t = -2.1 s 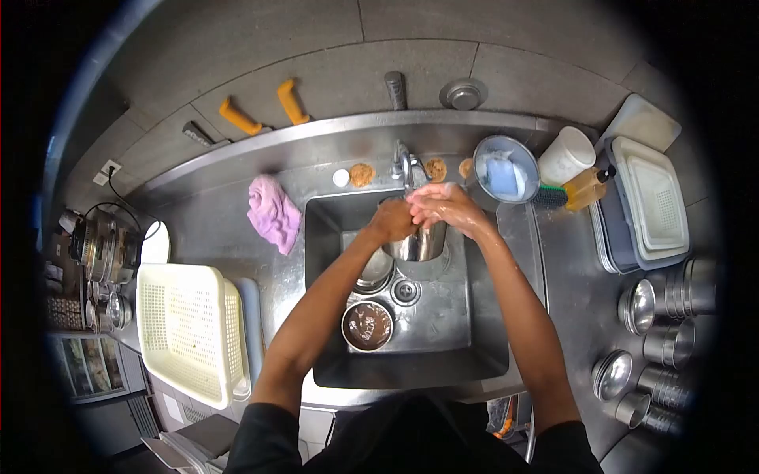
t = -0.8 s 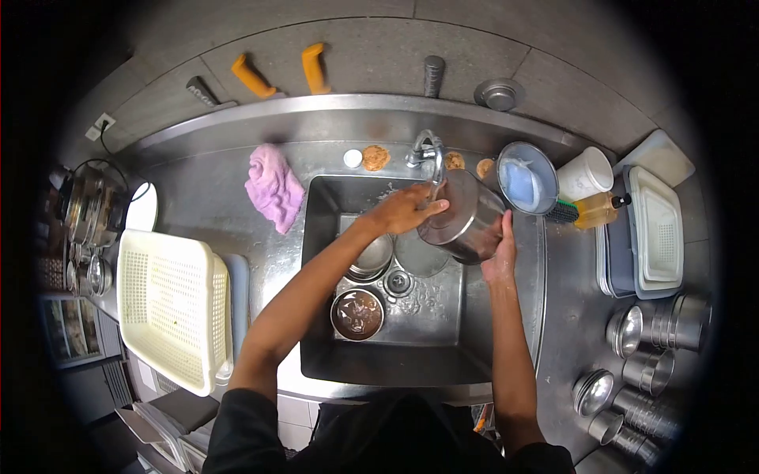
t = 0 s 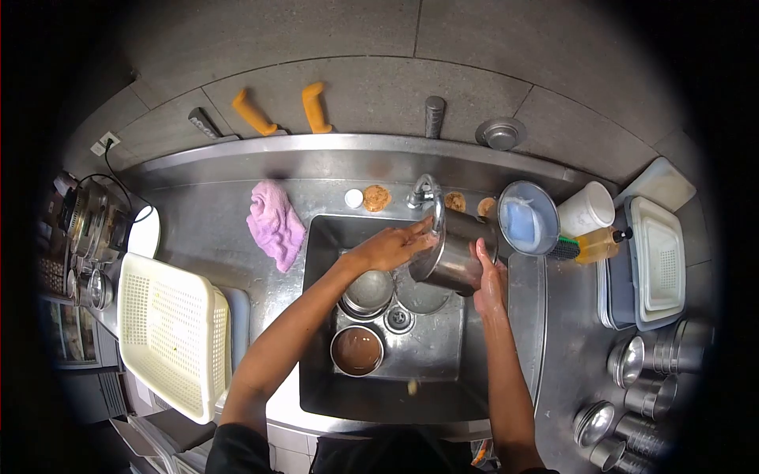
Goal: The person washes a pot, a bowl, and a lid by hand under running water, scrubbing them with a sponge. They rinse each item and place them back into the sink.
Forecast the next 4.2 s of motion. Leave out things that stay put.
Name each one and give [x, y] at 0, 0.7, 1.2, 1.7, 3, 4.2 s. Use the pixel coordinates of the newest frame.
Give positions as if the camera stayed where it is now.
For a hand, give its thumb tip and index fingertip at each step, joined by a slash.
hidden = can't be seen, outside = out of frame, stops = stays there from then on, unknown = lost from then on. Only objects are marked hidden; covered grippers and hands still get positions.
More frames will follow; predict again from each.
medium stainless steel pot: [454, 251] [416, 270] [423, 279] [404, 276] [398, 268] [400, 302]
left hand: [434, 240]/[425, 220] [393, 264]/[374, 241] [378, 280]/[359, 272] [381, 287]/[368, 275] [374, 275]/[356, 258] [419, 280]/[417, 272]
right hand: [481, 242]/[477, 240] [422, 310]/[416, 300] [421, 318]/[413, 313] [399, 249]/[394, 261] [375, 278]/[390, 282] [440, 301]/[436, 307]

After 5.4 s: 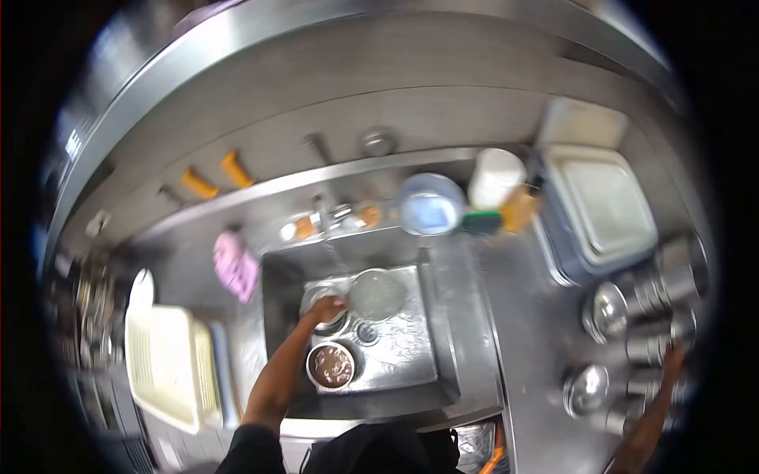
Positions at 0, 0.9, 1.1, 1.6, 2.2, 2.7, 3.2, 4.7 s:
large stainless steel pot: [377, 294] [375, 294] [376, 299] [377, 305] [332, 299] [317, 283] [344, 317] [328, 310]
blue sponge with scouring pad: [431, 214] [422, 205] [427, 204] [447, 318] [341, 260] [347, 304] [371, 271] hidden
left hand: [348, 307]/[344, 303] [375, 321]/[371, 318] [386, 323]/[382, 321] [366, 301]/[366, 303] [300, 264]/[310, 293] [301, 285]/[326, 305] [304, 302]/[311, 325] [274, 308]/[296, 305]
right hand: [669, 344]/[674, 338] [414, 215]/[423, 193] [426, 199]/[435, 188] [442, 316]/[445, 299] [335, 262]/[335, 249] [333, 312]/[346, 292] [377, 283]/[370, 286] [377, 272]/[373, 275]

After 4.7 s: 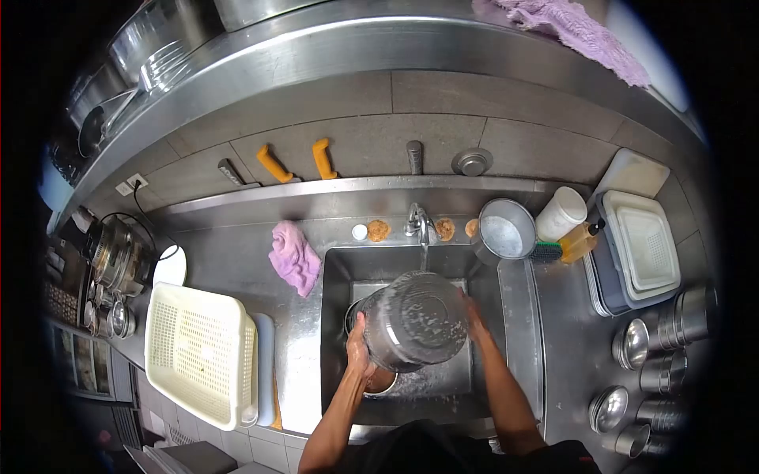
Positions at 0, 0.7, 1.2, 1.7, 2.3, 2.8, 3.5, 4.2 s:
large stainless steel pot: [414, 321] [424, 315] [388, 319] [399, 333] [425, 327] [406, 305] [418, 314] [434, 296]
blue sponge with scouring pad: hidden [392, 332] [402, 316] [374, 348] [390, 341] [405, 333] [456, 279] [501, 226]
left hand: [358, 314]/[379, 313] [371, 318]/[388, 321] [380, 308]/[363, 295] [357, 341]/[364, 337] [395, 334]/[379, 310] [376, 303]/[364, 286] [367, 307]/[400, 301] [415, 263]/[412, 276]
right hand: [458, 288]/[447, 289] [391, 337]/[392, 329] [390, 324]/[394, 317] [378, 357]/[375, 349] [391, 323]/[394, 332] [408, 345]/[401, 325] [463, 324]/[440, 306] [503, 224]/[517, 214]

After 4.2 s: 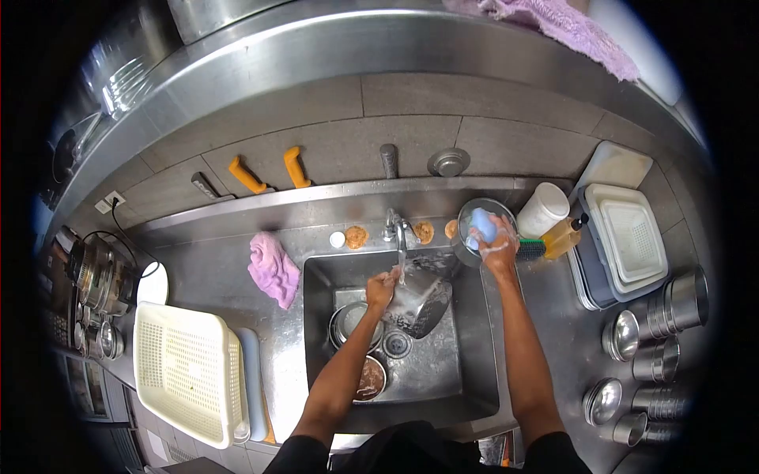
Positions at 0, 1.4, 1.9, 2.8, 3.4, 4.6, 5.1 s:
large stainless steel pot: [416, 301] [407, 285] [388, 303] [403, 291] [388, 319] [717, 294] [685, 304]
left hand: [395, 269]/[392, 281] [424, 287]/[403, 259] [369, 313]/[352, 307] [380, 316]/[373, 316] [377, 299]/[359, 290] [360, 309]/[361, 310] [382, 355]/[367, 337]
right hand: [483, 226]/[497, 214] [453, 293]/[437, 287] [372, 338]/[374, 326] [386, 332]/[386, 324] [387, 330]/[388, 322] [712, 301]/[714, 299] [660, 267]/[667, 250]

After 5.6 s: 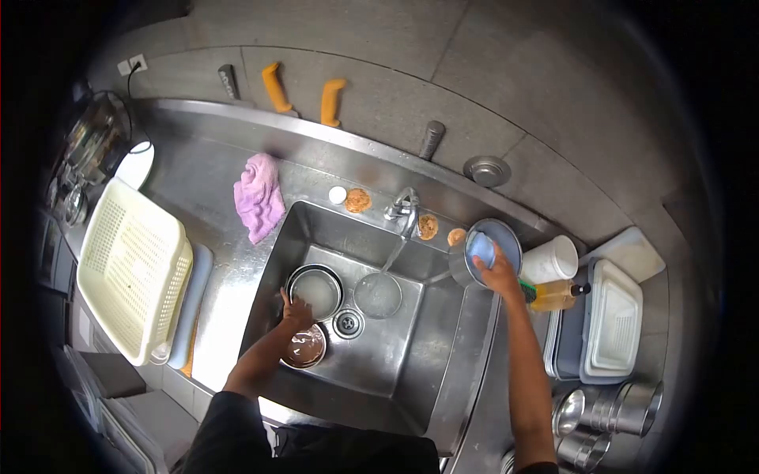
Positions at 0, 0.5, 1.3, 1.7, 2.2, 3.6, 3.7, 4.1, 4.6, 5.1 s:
blue sponge with scouring pad: [482, 250] [488, 248] [411, 301] [401, 256] [383, 305] [380, 310] [378, 332] [381, 348] [385, 365] [387, 279]
shallow steel bowl: [378, 295] [378, 295] [394, 283] [357, 288] [380, 258] [384, 330] [381, 326] [376, 361] [366, 363] [366, 363]
small steel bowl: [315, 292] [315, 292] [315, 292] [315, 292] [315, 292] [315, 292] [315, 292] [315, 292] [320, 285] [398, 271]
left hand: [319, 318]/[310, 303] [368, 322]/[370, 310] [381, 260]/[389, 266] [355, 254]/[362, 282] [345, 241]/[372, 249] [355, 324]/[364, 318] [356, 321]/[362, 307] [373, 359]/[366, 349] [316, 312]/[314, 307] [378, 240]/[382, 271]
right hand: [476, 259]/[497, 242] [484, 250]/[494, 243] [398, 307]/[410, 292] [381, 269]/[387, 260] [372, 303]/[397, 300] [385, 325]/[384, 319] [376, 341]/[377, 332] [353, 385]/[368, 369] [380, 358]/[388, 361] [379, 287]/[390, 269]

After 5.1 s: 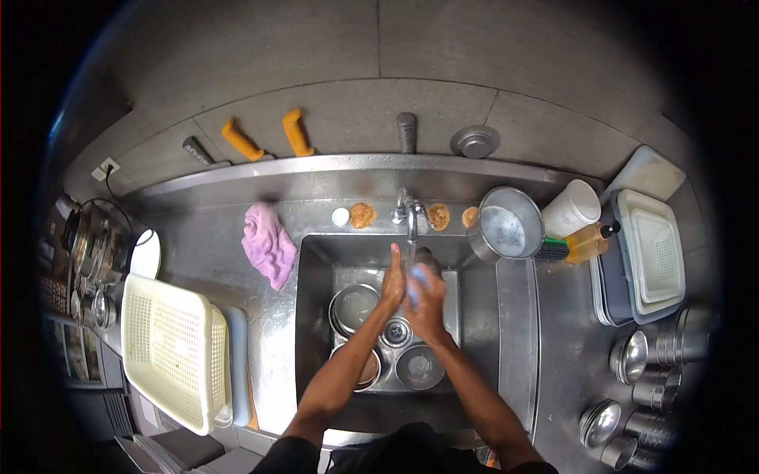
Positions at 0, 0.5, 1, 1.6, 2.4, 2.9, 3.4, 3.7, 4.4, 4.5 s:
blue sponge with scouring pad: [414, 282] [414, 278] [438, 263] [416, 277] [426, 296] [448, 378] [437, 365] [425, 325] hidden hidden
small steel bowl: [421, 271] [420, 271] [404, 284] [397, 285] [441, 310] [437, 329] [447, 326] stops
small stainless steel pot: [357, 309] [357, 309] [357, 309] [357, 309] [357, 309] [357, 309] [354, 308] [364, 310] [407, 274] [407, 275]
left hand: [392, 248]/[407, 276] [390, 253]/[412, 276] [370, 273]/[391, 273] [367, 277]/[390, 268] [414, 309]/[430, 305] [438, 326]/[426, 320] [362, 325]/[358, 323] [355, 300]/[350, 309] [405, 282]/[398, 274] [407, 284]/[400, 278]
right hand: [406, 294]/[411, 274] [412, 274]/[413, 267] [427, 272]/[440, 255] [410, 273]/[411, 274] [431, 303]/[431, 297] [447, 375]/[450, 368] [437, 361]/[440, 352] [429, 321]/[426, 308] [399, 302]/[404, 264] [403, 303]/[408, 263]

